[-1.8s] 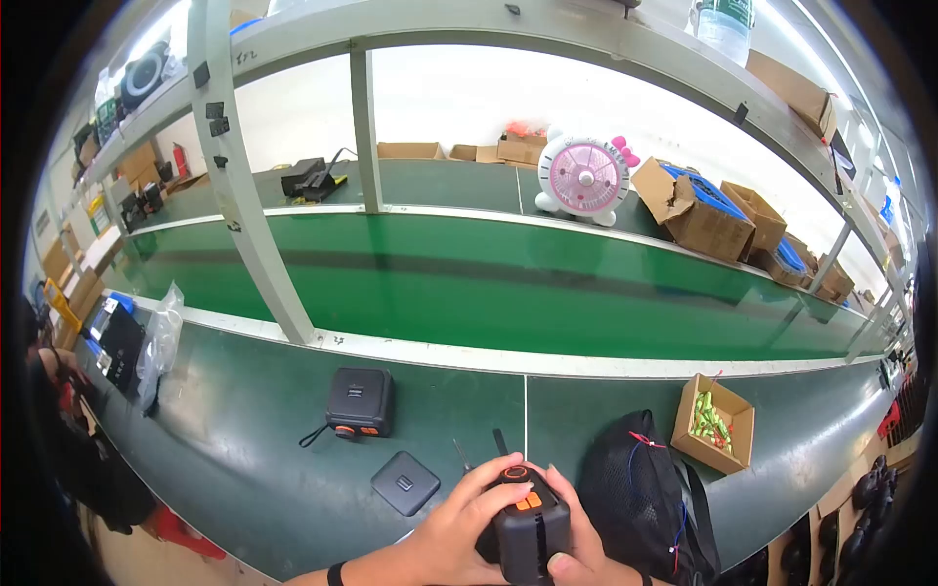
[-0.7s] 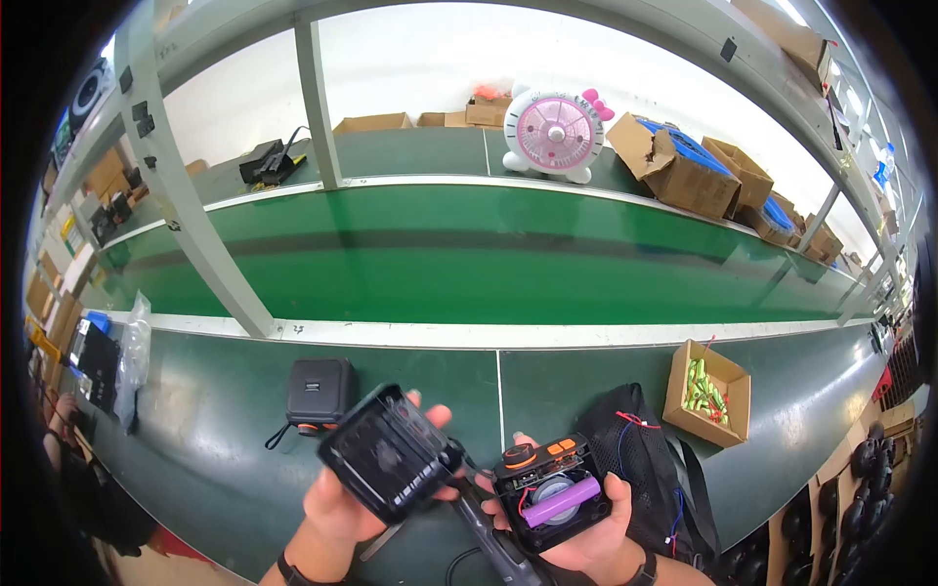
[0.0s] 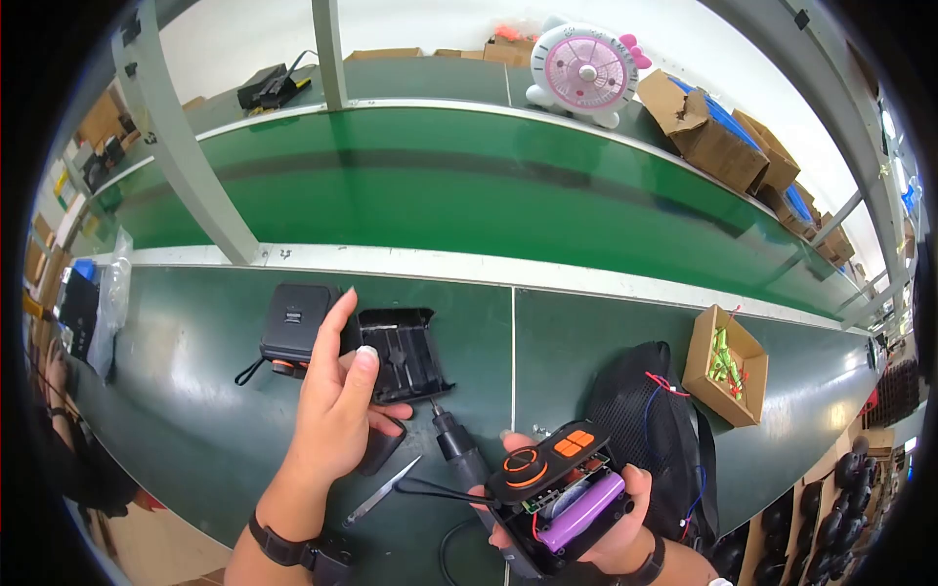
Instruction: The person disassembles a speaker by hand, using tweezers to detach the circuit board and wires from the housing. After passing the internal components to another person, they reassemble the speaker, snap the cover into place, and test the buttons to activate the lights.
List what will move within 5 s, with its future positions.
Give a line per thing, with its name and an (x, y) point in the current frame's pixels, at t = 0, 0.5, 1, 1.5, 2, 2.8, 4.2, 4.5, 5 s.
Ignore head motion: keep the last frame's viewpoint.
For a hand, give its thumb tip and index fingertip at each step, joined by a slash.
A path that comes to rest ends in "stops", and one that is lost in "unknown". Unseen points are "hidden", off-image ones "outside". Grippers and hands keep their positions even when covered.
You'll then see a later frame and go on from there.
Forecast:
black speaker housing with purple battery: (569, 510) (575, 504) (569, 485) (552, 492) (539, 508) (597, 447) (469, 471) (474, 475) (486, 484)
black plastic speaker back cover: (402, 355) (442, 344) (434, 336) (418, 308) stops
orange-button control panel with circuit board: (550, 459) (559, 450) (556, 433) (541, 438) (525, 463) (588, 386) (474, 410) (475, 416) (485, 424)
black electric screwdriver: (472, 476) (472, 476) (472, 476) (472, 476) (472, 476) (483, 480) (529, 394) stops
black wrist strap: (437, 491) (450, 477) (452, 443) (442, 435) (439, 427) (481, 378) hidden hidden hidden
left hand: (364, 343)/(353, 300) (399, 387)/(380, 329) (413, 391)/(411, 370) (385, 393)/(368, 361) (505, 530)/(479, 507) (499, 516)/(514, 510) (446, 524)/(413, 421) (454, 527)/(414, 427) (470, 551)/(426, 443)
right hand: (637, 461)/(500, 437) (641, 450)/(515, 428) (643, 463)/(525, 409) (626, 482)/(520, 413) unknown

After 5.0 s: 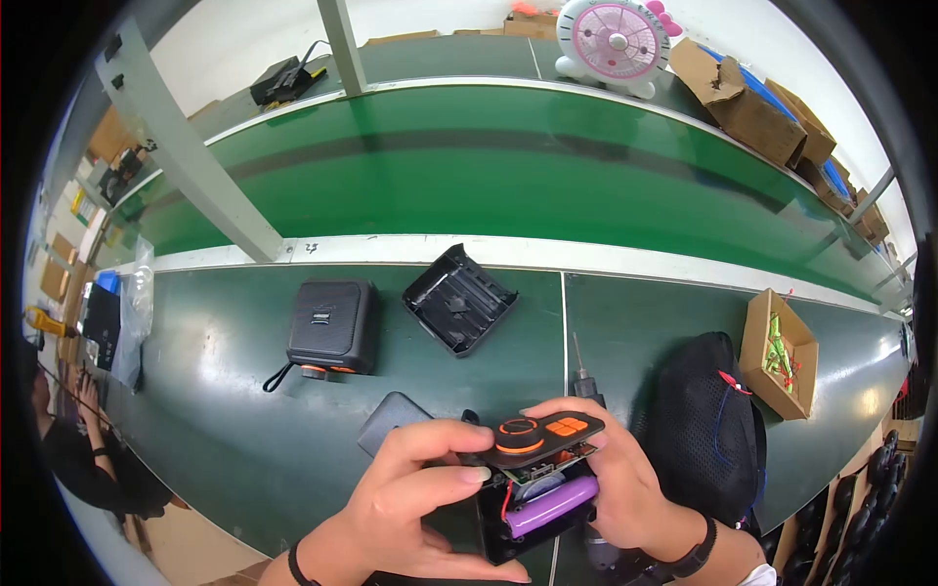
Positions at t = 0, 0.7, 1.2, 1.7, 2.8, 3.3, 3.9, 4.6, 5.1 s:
black speaker housing with purple battery: (539, 504) (533, 513) (537, 518) (596, 448) (557, 492) (545, 505) (539, 498) (507, 505) (512, 530)
orange-button control panel with circuit board: (539, 437) (541, 443) (550, 449) (610, 385) (557, 435) (542, 448) (536, 444) (511, 451) (485, 471)
metal tweezers: hidden hidden hidden (450, 481) (335, 442) (376, 522) (415, 516) (383, 518) (424, 562)
left hand: (517, 569)/(475, 472) (518, 571)/(477, 478) (518, 576)/(488, 481) (447, 508)/(429, 488) (419, 478)/(407, 455) (470, 496)/(449, 484) (481, 478)/(471, 472) (464, 491)/(431, 481) (499, 515)/(488, 516)
right hand: (586, 428)/(525, 413) (588, 443)/(527, 405) (588, 459)/(532, 415) (651, 395)/(604, 360) (608, 447)/(561, 408) (584, 466)/(553, 423) (582, 452)/(547, 422) (546, 472)/(514, 424) (524, 498)/(501, 428)

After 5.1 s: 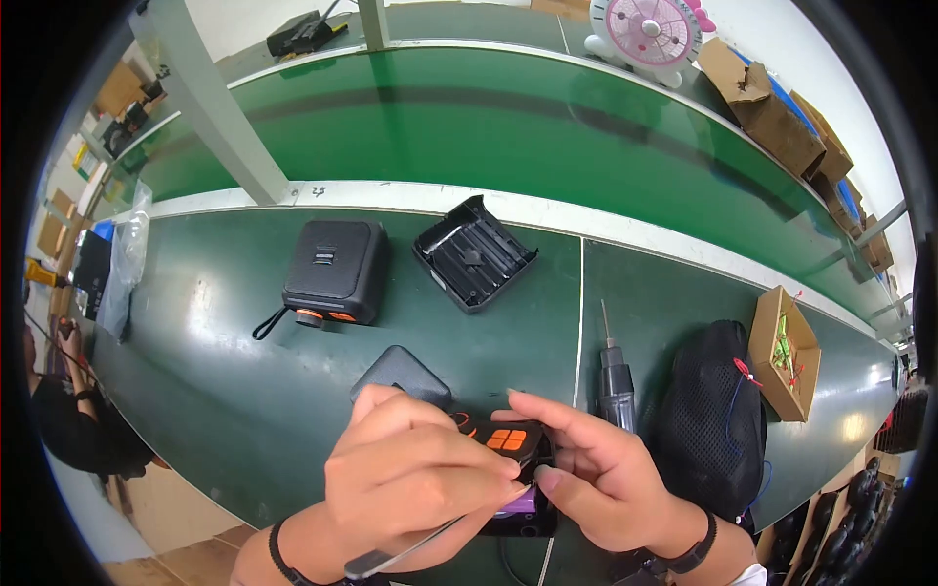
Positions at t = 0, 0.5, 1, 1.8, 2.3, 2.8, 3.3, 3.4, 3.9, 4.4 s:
black speaker housing with purple battery: (519, 505) (533, 504) (525, 498) (550, 432) (550, 433) (548, 430) (549, 429) (552, 429) (545, 423) (562, 410)
orange-button control panel with circuit board: (494, 438) (483, 439) (483, 427) (562, 359) (563, 358) (560, 357) (562, 357) (563, 356) (561, 355) (586, 341)
metal tweezers: (425, 539) (490, 521) (462, 536) (378, 490) (385, 495) (407, 510) (400, 502) (395, 503) (442, 533) (400, 438)
left hand: (509, 487)/(504, 487) (510, 505)/(514, 507) (510, 485)/(512, 485) (478, 485)/(453, 471) (490, 480)/(461, 472) (494, 476)/(472, 475) (483, 476)/(476, 471) (485, 476)/(475, 469) (494, 472)/(482, 474) (386, 471)/(365, 454)
right hand: (534, 470)/(515, 390) (534, 480)/(517, 392) (534, 482)/(516, 393) (601, 418)/(582, 342) (606, 418)/(585, 343) (605, 418)/(586, 341) (604, 413)/(588, 340) (605, 411)/(591, 340) (603, 415)/(590, 338) (619, 400)/(617, 314)

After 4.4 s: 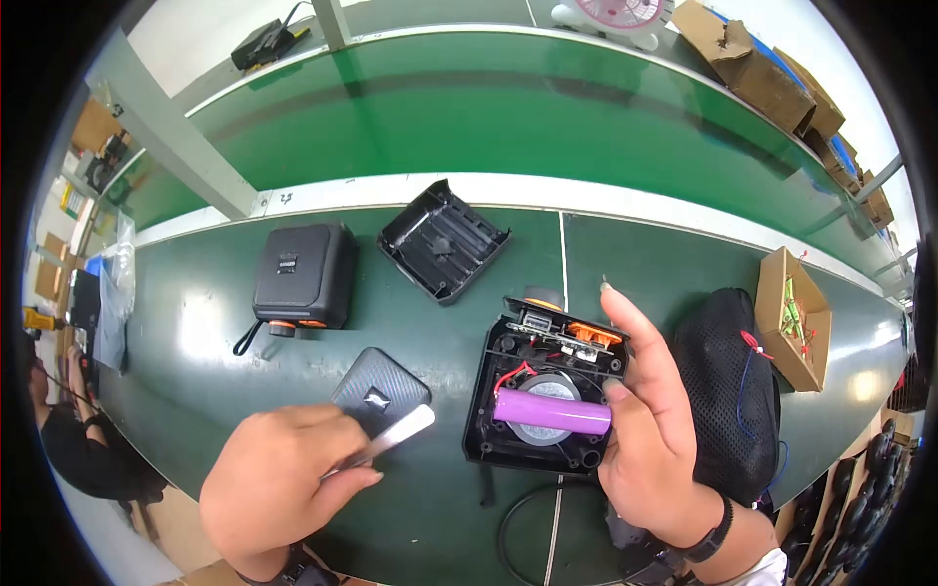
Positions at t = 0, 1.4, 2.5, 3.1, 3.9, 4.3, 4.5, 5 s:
black speaker housing with purple battery: (544, 406) (484, 454) (623, 407) (619, 430) (616, 420) (610, 407) (607, 404) (610, 436)
orange-button control panel with circuit board: (564, 327) (549, 486) (583, 525) (596, 564) (545, 506) (528, 473) (533, 476) (545, 536)
left hand: (367, 480)/(342, 464) (468, 543)/(463, 395) (521, 538)/(567, 549) outside/(570, 580) (587, 579)/(621, 494) (581, 558)/(607, 484) (578, 557)/(606, 480) outside/(574, 544)
right hand: (608, 391)/(598, 293) (595, 398)/(509, 373) (723, 408)/(601, 296) (758, 409)/(580, 312) (737, 437)/(597, 306) (726, 433)/(603, 301) (725, 416)/(593, 304) (751, 388)/(536, 341)

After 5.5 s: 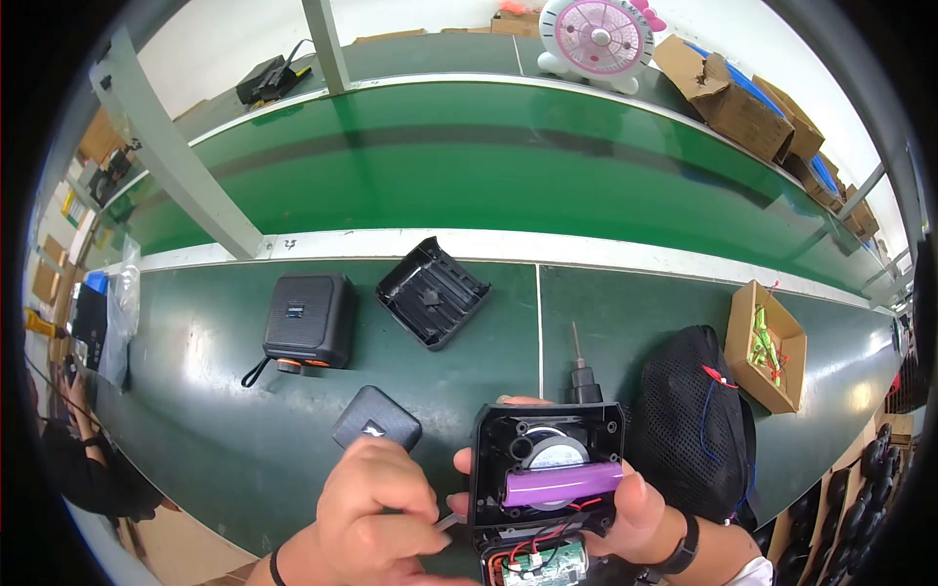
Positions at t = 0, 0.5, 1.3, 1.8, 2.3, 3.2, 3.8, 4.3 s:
black speaker housing with purple battery: (551, 469) (554, 459) (544, 455) (518, 437) (515, 431) (547, 450) (558, 462) (547, 440)
orange-button control panel with circuit board: (536, 563) (538, 557) (537, 559) (497, 506) (495, 497) (570, 567) (576, 569) (561, 545)
left hand: (495, 585)/(445, 542) outside/(477, 575) (497, 575)/(492, 562) (475, 512)/(472, 467) (453, 501)/(464, 461) outside/(547, 585) outside (522, 578)/(539, 579)
right hand: (639, 479)/(502, 409) (632, 473)/(508, 406) (610, 461)/(502, 410) (547, 468)/(510, 389) (553, 466)/(500, 412) (647, 404)/(521, 372) (662, 437)/(531, 373) (631, 433)/(533, 375)

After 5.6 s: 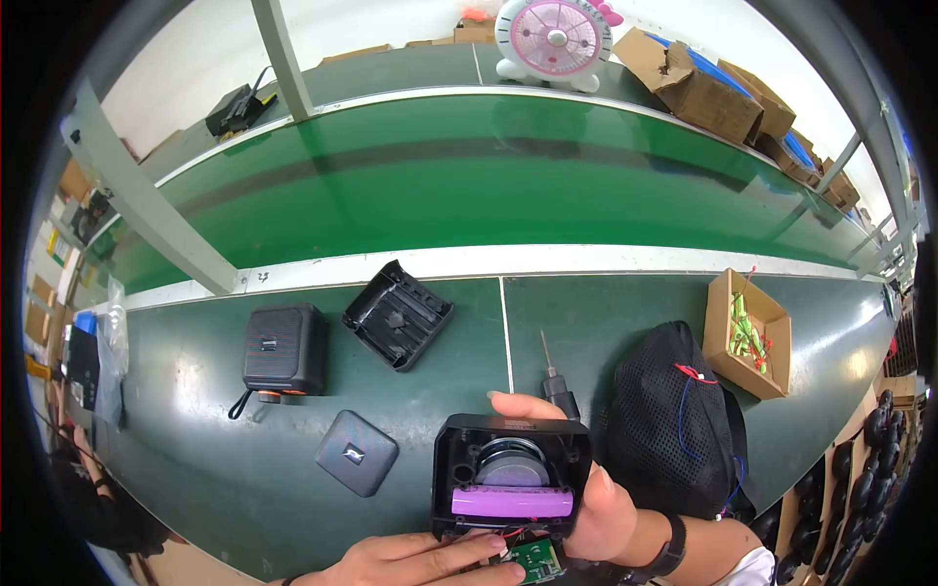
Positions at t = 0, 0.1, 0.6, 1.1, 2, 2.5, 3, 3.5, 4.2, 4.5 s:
black speaker housing with purple battery: (511, 478) (511, 477) (508, 472) (511, 476) (522, 491) (516, 485) (513, 443) (486, 444) (485, 431) (486, 433)
orange-button control panel with circuit board: (528, 561) (527, 562) (533, 564) (531, 574) (546, 578) (540, 579) (526, 572) (511, 564) (488, 503) (483, 524)
left hand: outside outside (484, 583)/(515, 567) outside outside outside outside (480, 576)/(492, 561) (461, 518)/(447, 492) (476, 536)/(473, 494)
right hand: (597, 468)/(490, 404) (586, 481)/(491, 401) (544, 497)/(494, 394) (553, 497)/(489, 403) (561, 527)/(508, 416) (552, 516)/(489, 419) (554, 447)/(508, 414) (510, 446)/(480, 424) (532, 439)/(496, 398) (539, 429)/(500, 402)

